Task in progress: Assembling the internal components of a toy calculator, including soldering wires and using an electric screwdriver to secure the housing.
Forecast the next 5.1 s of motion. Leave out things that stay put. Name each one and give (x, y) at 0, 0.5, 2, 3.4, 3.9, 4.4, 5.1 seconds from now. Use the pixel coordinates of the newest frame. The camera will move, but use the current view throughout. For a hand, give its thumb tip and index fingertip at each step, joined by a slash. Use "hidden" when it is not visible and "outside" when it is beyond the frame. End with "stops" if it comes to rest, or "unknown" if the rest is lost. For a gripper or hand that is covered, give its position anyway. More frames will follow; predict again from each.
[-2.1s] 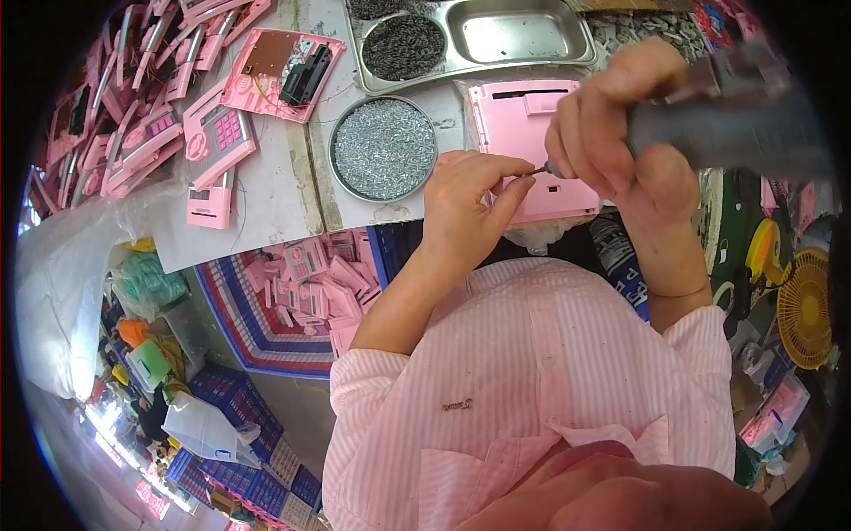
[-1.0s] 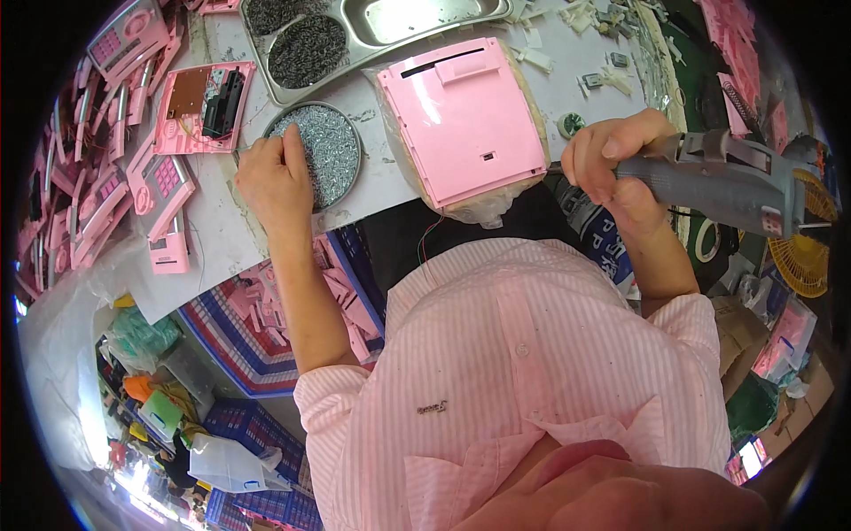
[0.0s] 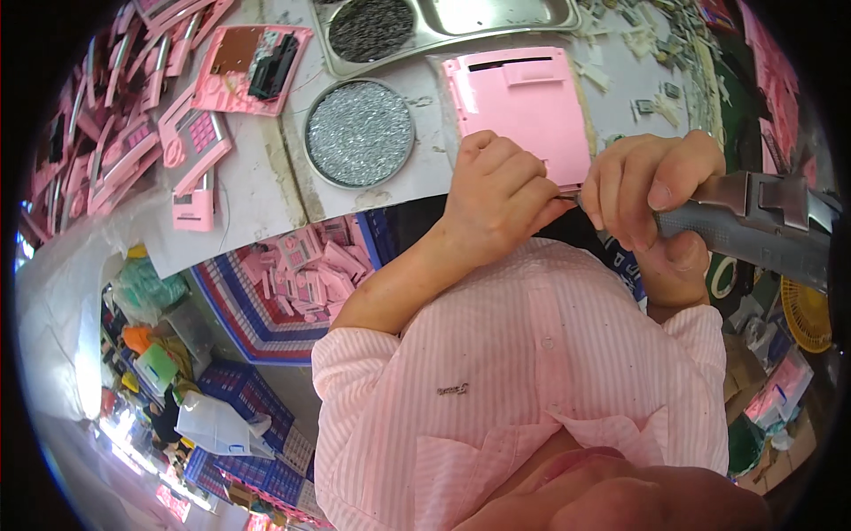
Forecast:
grey electric screwdriver: (738, 228) (760, 166) (690, 28) outside outside (564, 23) (575, 49)
left hand: (560, 213)/(555, 189) (357, 116)/(348, 119) (374, 126)/(365, 124) (371, 118)/(366, 114) (454, 122)/(442, 113) (396, 126)/(387, 117) (460, 144)/(452, 139)
right hand: (699, 281)/(669, 190) (704, 170)/(684, 112) (600, 12)/(610, 8) (427, 41)/(446, 27) (517, 57)/(416, 8) (463, 92)/(453, 56) (515, 113)/(455, 65)

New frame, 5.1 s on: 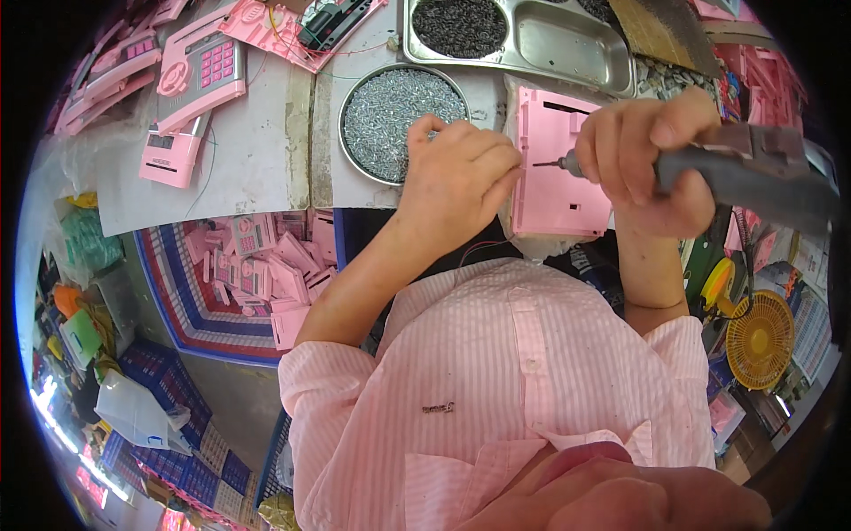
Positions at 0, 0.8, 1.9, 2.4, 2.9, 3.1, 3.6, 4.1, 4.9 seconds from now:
grey electric screwdriver: (725, 175) (666, 292) (761, 209) (772, 96) stops
open pink housing with circuit board: (303, 19) (303, 19) (303, 19) outside (563, 215) (569, 163) (550, 154) (553, 154) (550, 162)
left hand: (512, 169)/(509, 163) (457, 174)/(491, 139) (266, 262)/(244, 257) (252, 15)/(241, 25) (595, 140)/(626, 143) (586, 200)/(600, 186) (522, 230)/(529, 220) (532, 224)/(544, 206) (499, 212)/(498, 213)
right hand: (686, 199)/(645, 133) (562, 288)/(573, 258) (766, 233)/(748, 169) (737, 196)/(776, 177) (617, 152)/(565, 124) (616, 176)/(611, 141) (594, 161)/(604, 153) (602, 219)/(610, 212) (552, 246)/(555, 219)

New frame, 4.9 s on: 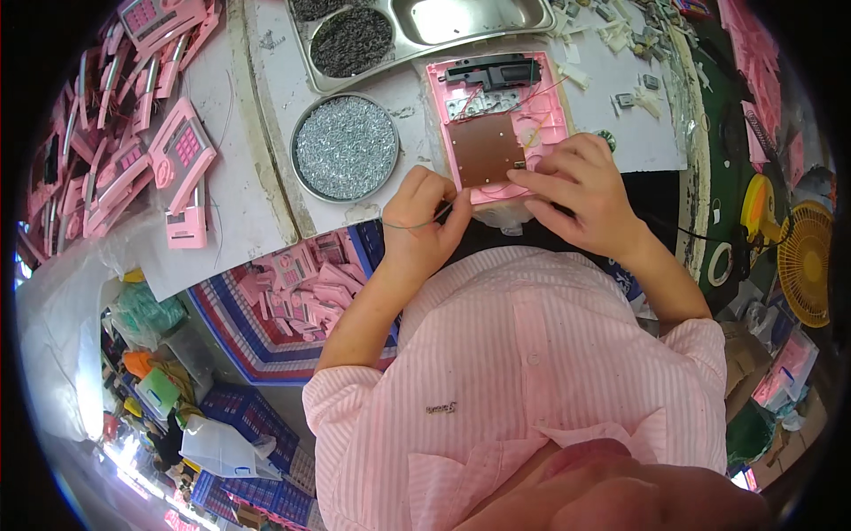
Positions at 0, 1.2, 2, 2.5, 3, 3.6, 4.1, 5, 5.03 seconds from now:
small round black speaker: hidden hidden (578, 103) (537, 164) stops
white plastic latch: (574, 76) (574, 76) (574, 76) (574, 76) (590, 70) (646, 83) (616, 78) outside outside
left hand: (462, 194)/(458, 196) (476, 220)/(495, 198) (472, 217)/(485, 198) (470, 215)/(483, 196) (463, 124)/(469, 107) outside (458, 25)/(448, 12) (466, 17)/(462, 3) (463, 19)/(461, 5)

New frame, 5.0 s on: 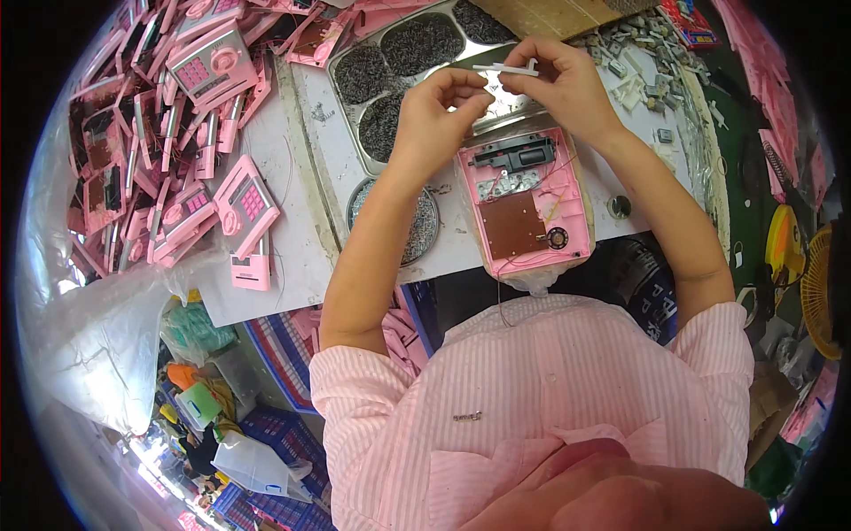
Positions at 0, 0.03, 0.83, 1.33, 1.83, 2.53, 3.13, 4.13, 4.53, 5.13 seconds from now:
white plastic latch: (513, 70) (512, 72) (529, 81) (604, 147) (581, 247) (599, 207) (564, 207) stops
small silver motor: hidden hidden hidden hidden hidden hidden hidden (595, 100) (622, 173) (682, 176)
left hand: (487, 98)/(483, 82) (484, 100)/(482, 84) (479, 86)/(486, 69) (499, 134)/(505, 123) (550, 242)/(560, 240) (540, 245)/(540, 235) (544, 245)/(545, 237) (528, 195)/(528, 182) (613, 181)/(607, 172) outside
right hand: (507, 78)/(508, 69) (508, 80)/(509, 70) (538, 73)/(534, 66) (601, 155)/(596, 129) (594, 243)/(587, 216) (608, 217)/(611, 199) (578, 218)/(580, 199) (599, 115)/(598, 95) (611, 193)/(617, 154) (670, 194)/(678, 155)

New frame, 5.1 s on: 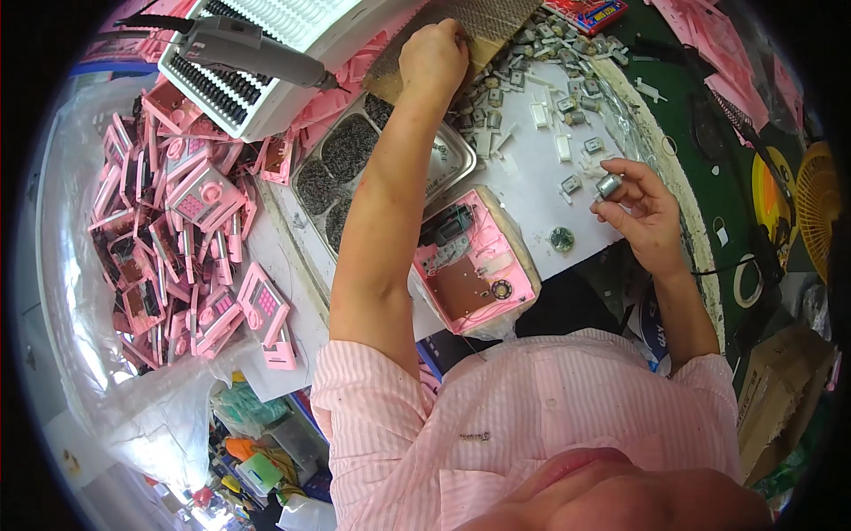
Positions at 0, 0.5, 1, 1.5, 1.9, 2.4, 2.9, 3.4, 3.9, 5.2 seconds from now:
small silver motor: (609, 186) (602, 209) (578, 217) (600, 221) (590, 218) (585, 221) (559, 235) (514, 283) (512, 298) (502, 242)
left hand: (461, 44)/(460, 39) (453, 27)/(450, 30) (457, 41)/(456, 34) (450, 36)/(449, 31) (452, 37)/(448, 32) (451, 107)/(446, 96) (486, 298)/(487, 289) (508, 305)/(484, 275) (500, 308)/(488, 301) (442, 262)/(441, 258)
right hand: (600, 211)/(599, 166) (599, 231)/(593, 191) (578, 239)/(569, 200) (598, 243)/(590, 203) (587, 240)/(580, 200) (592, 238)/(575, 208) (570, 243)/(553, 219) (520, 300)/(497, 267) (517, 311)/(504, 269) (513, 245)/(500, 228)

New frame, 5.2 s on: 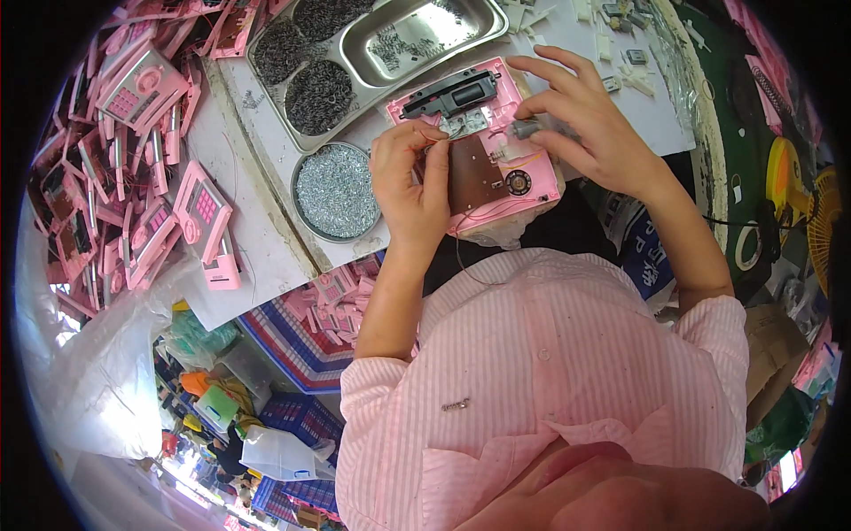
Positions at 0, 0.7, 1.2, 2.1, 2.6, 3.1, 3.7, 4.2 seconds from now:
small silver motor: (527, 127) (480, 129) (502, 114) (510, 116) stops
black soldering iron: hidden hidden hidden hidden hidden (806, 182) (633, 172) (623, 169)
left hand: (442, 144)/(442, 137) (460, 126)/(454, 117) (474, 146)/(467, 135) (507, 125)/(515, 121) (490, 129)/(486, 121) (474, 134)/(471, 131) (507, 133)/(500, 125) (505, 133)/(498, 123)
right hand: (539, 134)/(526, 111) (491, 131)/(478, 117) (506, 123)/(508, 115) (531, 120)/(528, 110) (751, 121)/(750, 104) (803, 157)/(801, 157) (615, 173)/(625, 150) (598, 171)/(606, 148)

